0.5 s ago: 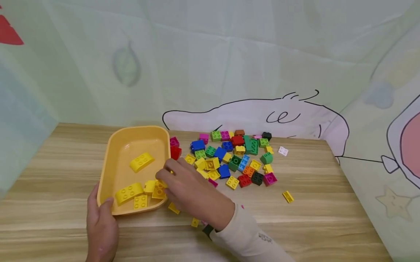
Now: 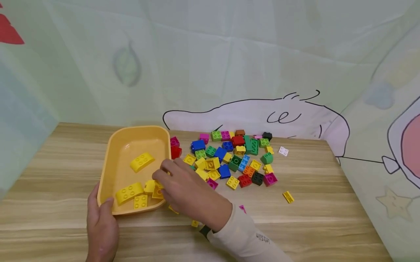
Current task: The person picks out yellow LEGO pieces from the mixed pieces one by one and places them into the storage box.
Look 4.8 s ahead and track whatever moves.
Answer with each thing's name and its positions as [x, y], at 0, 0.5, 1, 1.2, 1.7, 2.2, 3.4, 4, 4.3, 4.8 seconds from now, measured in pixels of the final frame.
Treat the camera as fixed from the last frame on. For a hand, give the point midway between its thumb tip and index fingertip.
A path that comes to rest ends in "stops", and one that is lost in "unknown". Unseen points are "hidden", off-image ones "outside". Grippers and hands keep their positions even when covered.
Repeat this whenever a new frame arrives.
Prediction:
right hand: [151, 186] [149, 186] [147, 187] [147, 187] [148, 187] [146, 187] [145, 188] [184, 181] [212, 180] [218, 182]

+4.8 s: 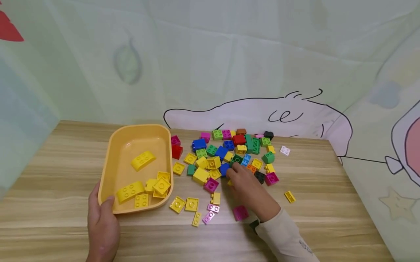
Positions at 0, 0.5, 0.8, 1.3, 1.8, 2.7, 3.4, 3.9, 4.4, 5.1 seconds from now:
yellow four-stud LEGO plate: [230, 182] [230, 179] [228, 178] [227, 177] [225, 175] [219, 174] [216, 175] stops
right hand: [219, 182] [218, 180] [218, 179] [217, 179] [214, 177] [209, 175] stops

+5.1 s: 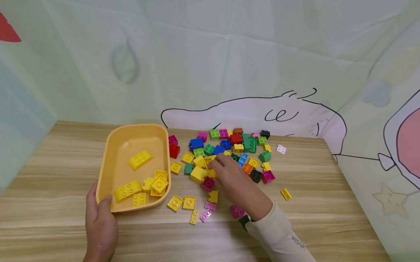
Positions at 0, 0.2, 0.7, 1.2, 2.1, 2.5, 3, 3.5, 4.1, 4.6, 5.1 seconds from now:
yellow four-stud LEGO plate: [211, 173] [211, 173] [211, 173] [209, 173] [207, 172] [206, 172] [201, 170] [196, 170] [183, 171] [153, 175] [148, 172]
right hand: [204, 174] [204, 174] [203, 174] [202, 174] [199, 173] [197, 171] [193, 169] [186, 168] [172, 174] [146, 175] [138, 177]

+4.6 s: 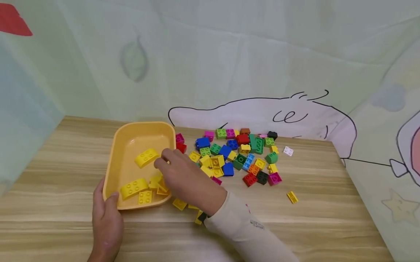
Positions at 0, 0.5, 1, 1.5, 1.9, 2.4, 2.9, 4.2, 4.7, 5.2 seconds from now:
yellow four-stud LEGO plate: [159, 174] [154, 169] [148, 164] stops
yellow square LEGO brick: [217, 162] [217, 162] [217, 162] [217, 162] [215, 163] [186, 158] [161, 164] [157, 168] stops
yellow square LEGO plate: [218, 172] [218, 172] [218, 172] [218, 172] [218, 172] [218, 172] [218, 172] [174, 168] [123, 161] [123, 161]
chunky yellow LEGO brick: [207, 171] [207, 171] [207, 171] [207, 171] [207, 171] hidden hidden hidden [201, 176] [178, 163]
right hand: [153, 174] [144, 176] [183, 163] [208, 164] [208, 164] [179, 161] [155, 166] [164, 171] [190, 177] [176, 169]

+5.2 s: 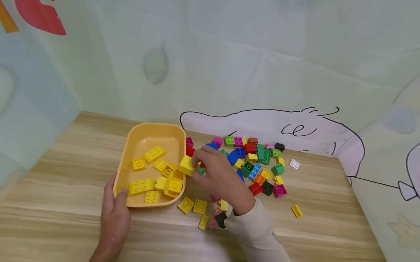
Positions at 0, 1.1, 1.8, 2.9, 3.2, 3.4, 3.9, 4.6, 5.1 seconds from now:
chunky yellow LEGO brick: [187, 165] [139, 169] stops
yellow square LEGO plate: [200, 207] [191, 193] [162, 196] stops
narrow yellow LEGO plate: [203, 222] [203, 222] [203, 222] [203, 222] [203, 222] [199, 224] [168, 188] [144, 194] [144, 194]
small yellow LEGO brick: [224, 205] [224, 205] [224, 205] [224, 205] [224, 205] [224, 205] [224, 205] [220, 204] [166, 185]
right hand: [185, 171] [178, 198] [177, 198] [169, 198] [190, 217] [187, 222] [161, 193] [204, 202] [161, 184]

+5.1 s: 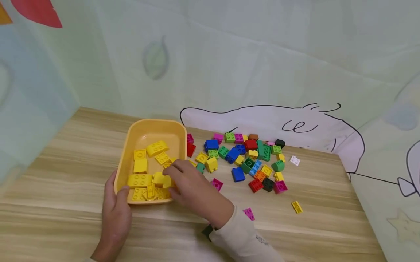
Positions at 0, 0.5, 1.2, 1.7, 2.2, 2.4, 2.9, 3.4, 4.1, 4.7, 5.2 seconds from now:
small yellow LEGO brick: [167, 182] [165, 192] [165, 192] [165, 192] [165, 192] hidden hidden hidden hidden hidden hidden
yellow four-stud LEGO brick: [211, 164] [210, 164] [167, 171] [145, 185] stops
yellow square LEGO plate: [202, 158] [202, 158] [202, 158] [198, 160] [182, 162] [166, 192] stops
yellow square LEGO plate: [192, 164] [192, 164] [192, 164] [192, 164] [192, 164] [191, 165] [190, 168] [173, 166] [159, 178] stops
small yellow LEGO brick: [278, 176] [278, 176] [278, 176] [278, 176] [278, 176] [278, 176] [278, 176] [278, 176] [277, 175] [227, 164] [165, 181]
right hand: [162, 181] [199, 163] [163, 165] [189, 166] [172, 160] [172, 156] [180, 165] [172, 164] [268, 172] [219, 165] [192, 169]

